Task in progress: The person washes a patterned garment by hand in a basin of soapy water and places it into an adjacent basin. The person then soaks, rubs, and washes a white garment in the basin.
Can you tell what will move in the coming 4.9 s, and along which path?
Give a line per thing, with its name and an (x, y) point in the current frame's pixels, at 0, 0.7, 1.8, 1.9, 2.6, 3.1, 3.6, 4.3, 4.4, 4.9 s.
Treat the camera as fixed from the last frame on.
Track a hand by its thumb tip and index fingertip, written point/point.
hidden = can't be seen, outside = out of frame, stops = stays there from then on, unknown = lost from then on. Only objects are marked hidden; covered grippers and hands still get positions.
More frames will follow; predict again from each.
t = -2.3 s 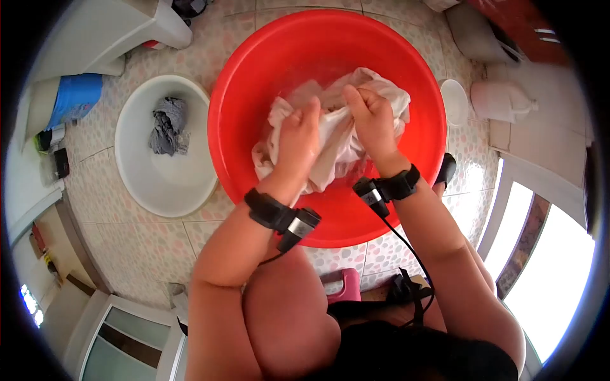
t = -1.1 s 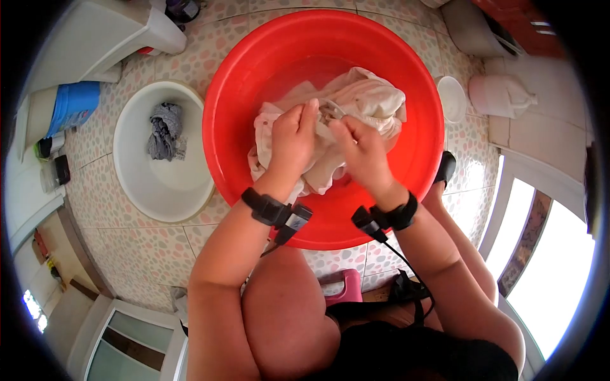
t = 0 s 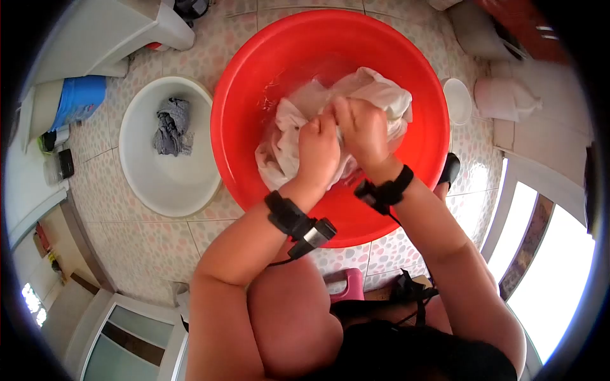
left hand: (327, 103)/(342, 123) (314, 96)/(326, 121) (321, 106)/(334, 127) (325, 109)/(334, 133) (324, 107)/(335, 123) (324, 105)/(337, 119) (316, 98)/(323, 127) (322, 125)/(321, 131) (308, 120)/(310, 123) (317, 116)/(312, 126)
right hand: (329, 114)/(336, 118) (354, 105)/(351, 120) (324, 114)/(332, 125) (323, 120)/(331, 125) (328, 115)/(332, 120) (328, 111)/(338, 123) (351, 125)/(341, 126) (351, 127)/(347, 128) (361, 122)/(357, 122) (349, 114)/(343, 121)

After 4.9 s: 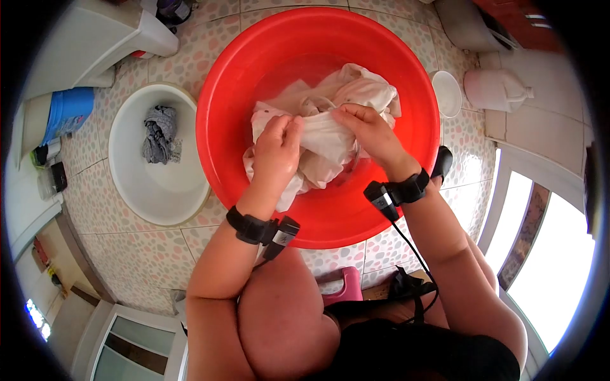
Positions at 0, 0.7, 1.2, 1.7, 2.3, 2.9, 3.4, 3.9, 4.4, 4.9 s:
white garment: (325, 129) (333, 123) (333, 121) (331, 118) (348, 120) (355, 128) (347, 154) (362, 141) (341, 141) (325, 127)
left hand: (302, 117)/(298, 127) (310, 90)/(316, 100) (325, 94)/(322, 112) (310, 96)/(321, 99) (302, 96)/(318, 100) (310, 105)/(312, 105) (313, 115)/(330, 114) (331, 109)/(335, 107) (307, 108)/(307, 112) (298, 112)/(300, 110)
right hand: (335, 113)/(330, 120) (329, 98)/(323, 114) (348, 84)/(336, 105) (317, 96)/(319, 107) (314, 110)/(322, 119) (333, 117)/(334, 130) (315, 134)/(329, 131) (307, 105)/(313, 115) (304, 98)/(311, 113) (305, 105)/(306, 115)

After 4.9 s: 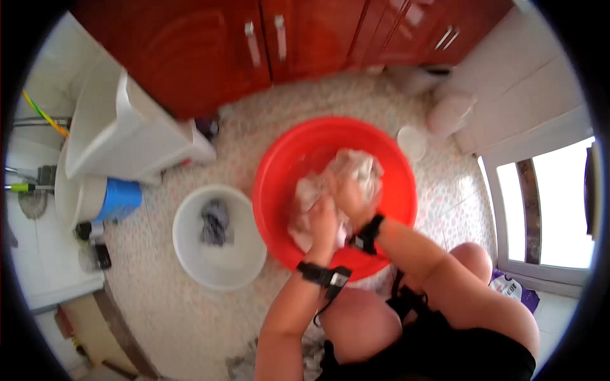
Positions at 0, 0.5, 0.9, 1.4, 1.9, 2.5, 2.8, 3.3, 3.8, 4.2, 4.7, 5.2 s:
left hand: (318, 191)/(318, 190) (301, 191)/(316, 195) (305, 195)/(318, 199) (306, 189)/(315, 195) (315, 186)/(322, 185) (315, 186)/(323, 185) (307, 186)/(321, 187) (307, 189)/(319, 189) (314, 193)/(320, 193) (306, 190)/(321, 196) (306, 199)/(315, 208) (312, 190)/(324, 196)
right hand: (321, 186)/(323, 192) (332, 178)/(330, 188) (337, 195)/(333, 199) (331, 192)/(332, 193) (319, 178)/(327, 186) (317, 188)/(327, 194) (316, 192)/(326, 200) (317, 197)/(322, 196) (316, 192)/(325, 200) (340, 168)/(340, 186) (336, 193)/(343, 201) (321, 191)/(330, 197)

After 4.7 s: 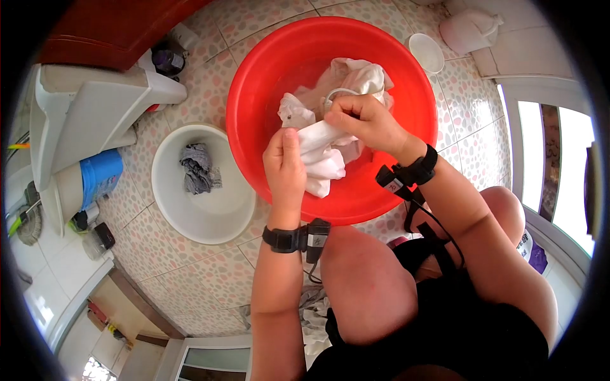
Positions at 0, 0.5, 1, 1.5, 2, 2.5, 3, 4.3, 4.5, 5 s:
white garment: (331, 122) (337, 113) (337, 109) (326, 126) (319, 124) (323, 123) (321, 119) stops
left hand: (287, 127)/(303, 137) (296, 112)/(316, 119) (301, 115)/(317, 114) (275, 110)/(294, 109) (257, 108)/(245, 101) (299, 144)/(285, 147) (255, 118)/(263, 119) (280, 152)/(290, 147) (274, 151)/(281, 144) (267, 160)/(271, 155)
right hand: (330, 114)/(342, 125) (309, 113)/(323, 120) (304, 114)/(320, 121) (331, 74)/(333, 85) (333, 127)/(334, 124) (345, 99)/(336, 99) (356, 76)/(349, 74) (357, 109)/(347, 104) (373, 79)/(365, 71) (377, 85)/(368, 86)

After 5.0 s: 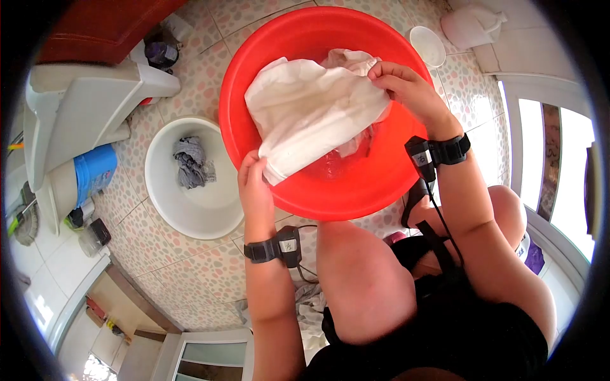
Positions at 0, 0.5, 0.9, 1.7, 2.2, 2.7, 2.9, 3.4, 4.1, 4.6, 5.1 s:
left hand: (261, 154)/(266, 148) (293, 170)/(289, 171) (334, 174)/(336, 165) (327, 147)/(335, 125) (315, 126)/(319, 111) (314, 134)/(316, 115) (306, 127)/(311, 98) (292, 122)/(289, 95) (301, 149)/(292, 117) (295, 145)/(290, 128) (320, 156)/(324, 150)
right hand: (377, 77)/(368, 77) (371, 137)/(359, 122) (365, 149)/(355, 133) (348, 125)/(348, 121) (355, 144)/(351, 135) (339, 129)/(323, 106) (336, 130)/(324, 109) (340, 127)/(317, 107) (338, 128)/(312, 105) (345, 161)/(340, 148) (336, 148)/(335, 148)

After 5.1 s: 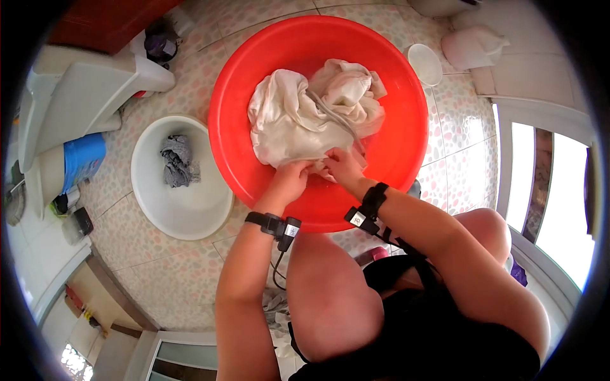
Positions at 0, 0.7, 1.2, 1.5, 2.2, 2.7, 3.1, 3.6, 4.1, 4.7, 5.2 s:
white garment: (315, 116) (323, 115) (318, 122) (321, 118) (319, 112) (312, 114) (313, 115) (314, 117) (330, 113) (332, 108) (325, 111)
left hand: (306, 166)/(310, 161) (312, 141)/(318, 129) (307, 158)/(304, 134) (320, 144)/(319, 120) (316, 133)/(309, 108) (305, 142)/(298, 118) (313, 139)/(302, 112) (321, 138)/(309, 108) (334, 136)/(321, 105) (349, 132)/(335, 101) (355, 130)/(338, 98)
right hand: (323, 159)/(322, 159) (315, 185)/(312, 173) (342, 117)/(334, 117) (362, 87)/(351, 71) (331, 144)/(332, 129) (322, 157)/(323, 146) (324, 164)/(324, 156) (343, 136)/(337, 120) (395, 99)/(387, 85) (405, 60)/(400, 69) (416, 61)/(389, 64)

